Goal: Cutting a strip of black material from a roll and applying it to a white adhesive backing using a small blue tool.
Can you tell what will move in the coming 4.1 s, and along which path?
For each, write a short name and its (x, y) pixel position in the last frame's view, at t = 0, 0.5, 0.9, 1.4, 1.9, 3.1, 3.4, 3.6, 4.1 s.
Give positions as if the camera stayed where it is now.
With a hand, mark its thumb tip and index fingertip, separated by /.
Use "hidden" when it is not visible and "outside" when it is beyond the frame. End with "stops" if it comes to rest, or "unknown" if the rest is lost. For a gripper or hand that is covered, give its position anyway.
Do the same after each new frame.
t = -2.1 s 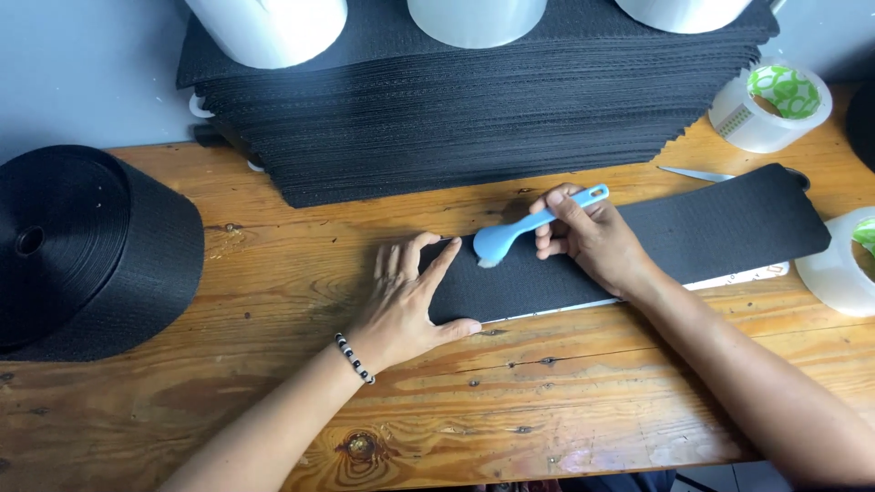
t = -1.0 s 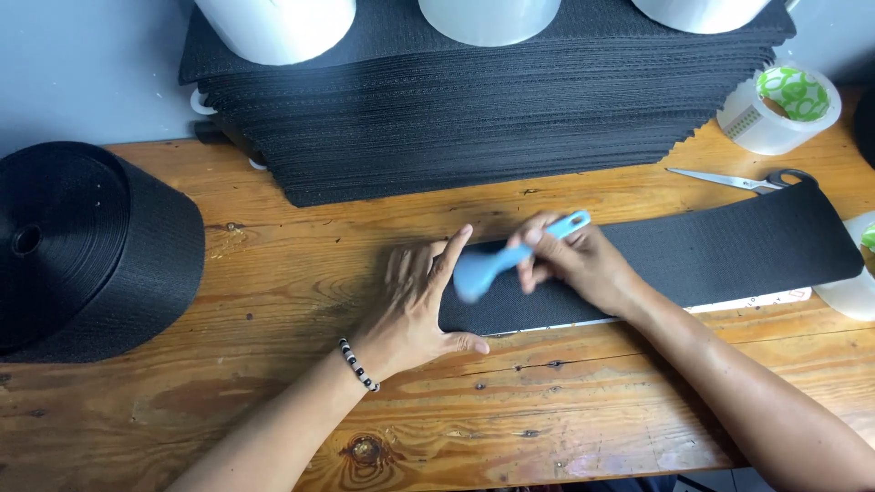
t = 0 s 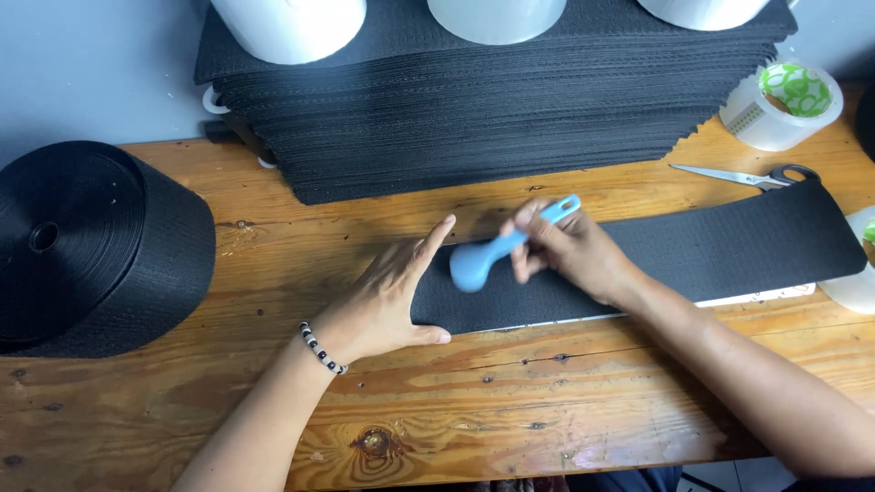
small blue brush: (509, 242) (507, 290) (490, 284) (485, 270) (455, 245) (631, 183) (731, 150) (728, 157) (718, 156)
black fabric strip: (645, 261) (638, 260) (640, 258) (624, 261) (617, 268) (552, 270) (553, 271) (550, 270) (541, 272)
white printed backing sheet: (608, 317) (608, 317) (608, 317) (608, 317) (631, 314) (527, 225) (543, 287) stops
left hand: (445, 340)/(449, 212) (444, 340)/(450, 214) (446, 338)/(452, 214) (413, 344)/(412, 240) (414, 343)/(425, 206) (346, 334)/(374, 253) (339, 329)/(370, 249) (347, 336)/(369, 248) (357, 319)/(372, 253)
right hand: (520, 216)/(511, 237) (504, 262)/(501, 284) (490, 259)/(487, 279) (494, 242)/(483, 263) (464, 227)/(455, 239) (630, 161)/(621, 181) (706, 159)/(701, 151) (721, 193)/(690, 172) (651, 195)/(638, 168)

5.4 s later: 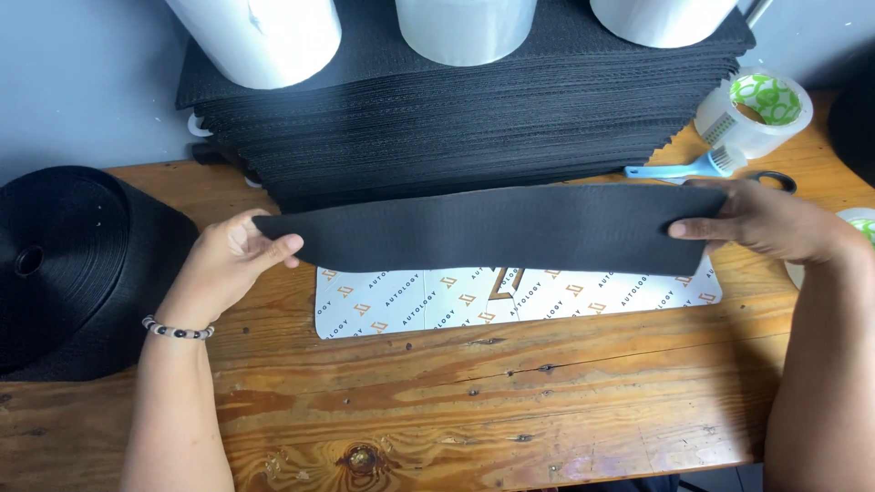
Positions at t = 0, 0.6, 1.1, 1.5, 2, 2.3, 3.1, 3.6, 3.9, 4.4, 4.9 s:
black fabric strip: (495, 228) (502, 240) (505, 243) (507, 258) (501, 261) (491, 260) (482, 262) (483, 267) (488, 266) (482, 254) (481, 260)
left hand: (301, 240)/(284, 248) (293, 243)/(284, 231) (329, 255)/(322, 193) (407, 324)/(405, 261) (410, 318)/(405, 271) (409, 322)/(408, 263) (412, 315)/(413, 253) (409, 325)/(411, 262) (409, 319)/(407, 268) (402, 288)/(396, 272) (401, 272)/(407, 234)
right hand: (672, 232)/(660, 222) (686, 222)/(674, 217) (666, 227)/(661, 220) (674, 240)/(649, 221) (664, 231)/(650, 201) (654, 239)/(653, 194) (583, 305)/(552, 242) (581, 305)/(563, 271) (587, 298)/(565, 259) (592, 273)/(579, 268) (587, 259)/(582, 257)

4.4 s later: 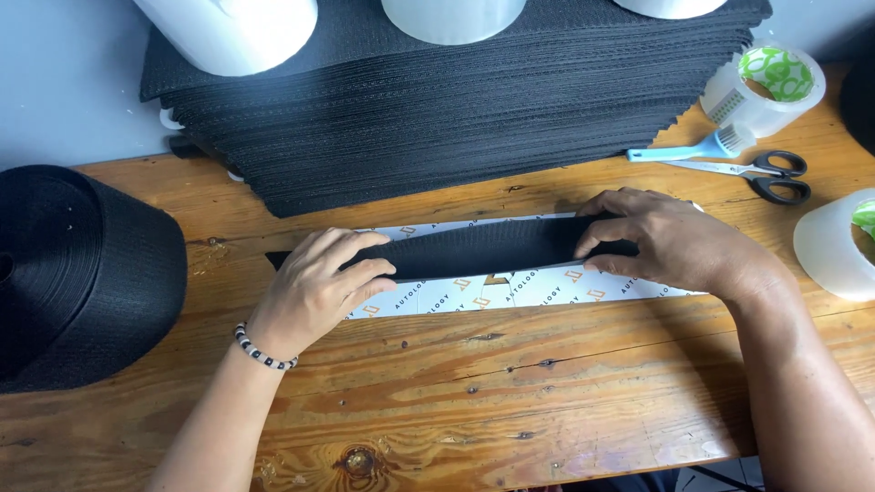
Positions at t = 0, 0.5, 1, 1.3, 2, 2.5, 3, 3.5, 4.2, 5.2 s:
black fabric strip: (479, 249) (477, 255) (470, 251) (470, 255) (453, 251) (448, 245) (462, 254) (473, 261) (490, 248) (483, 242)
white printed backing sheet: (503, 287) (503, 287) (503, 287) (496, 298) (467, 298) (464, 294) stops
left hand: (395, 287)/(388, 270) (393, 270)/(398, 231) (397, 289)/(385, 232) (387, 296)/(376, 235) (353, 290)/(337, 239) (350, 285)/(336, 237) (375, 293)/(357, 246) (401, 291)/(381, 254) (383, 287)/(377, 244) (361, 271)/(364, 240)
right hand: (594, 265)/(580, 259) (588, 251)/(583, 248) (580, 280)/(555, 222) (601, 288)/(593, 206) (591, 280)/(590, 209) (590, 285)/(589, 189) (598, 283)/(603, 204) (559, 278)/(558, 241) (585, 256)/(574, 223) (571, 251)/(563, 226)

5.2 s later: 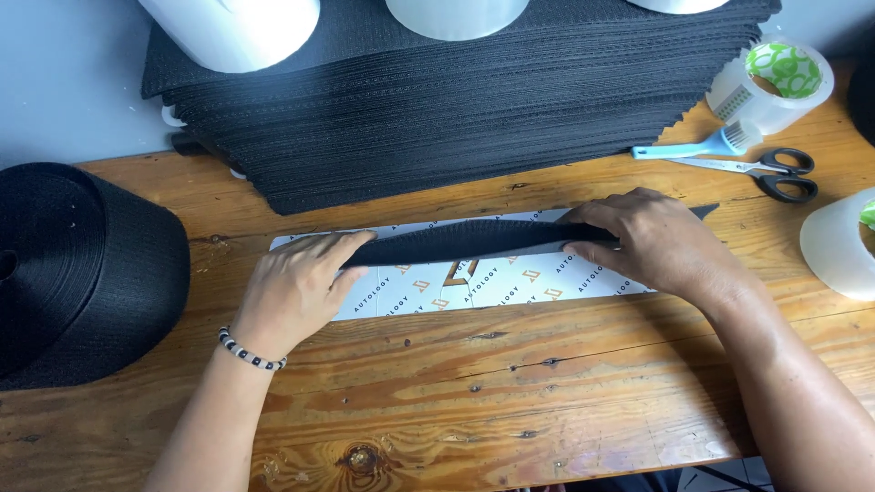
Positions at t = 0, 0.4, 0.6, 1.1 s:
black fabric strip: (485, 239) (473, 255) (486, 263) (484, 264)
left hand: (362, 268)/(366, 236) (377, 279)/(382, 243) (396, 290)/(399, 251) (393, 287)/(394, 267)
right hand: (574, 248)/(565, 223) (547, 272)/(548, 235) (529, 288)/(528, 241) (524, 276)/(522, 244)

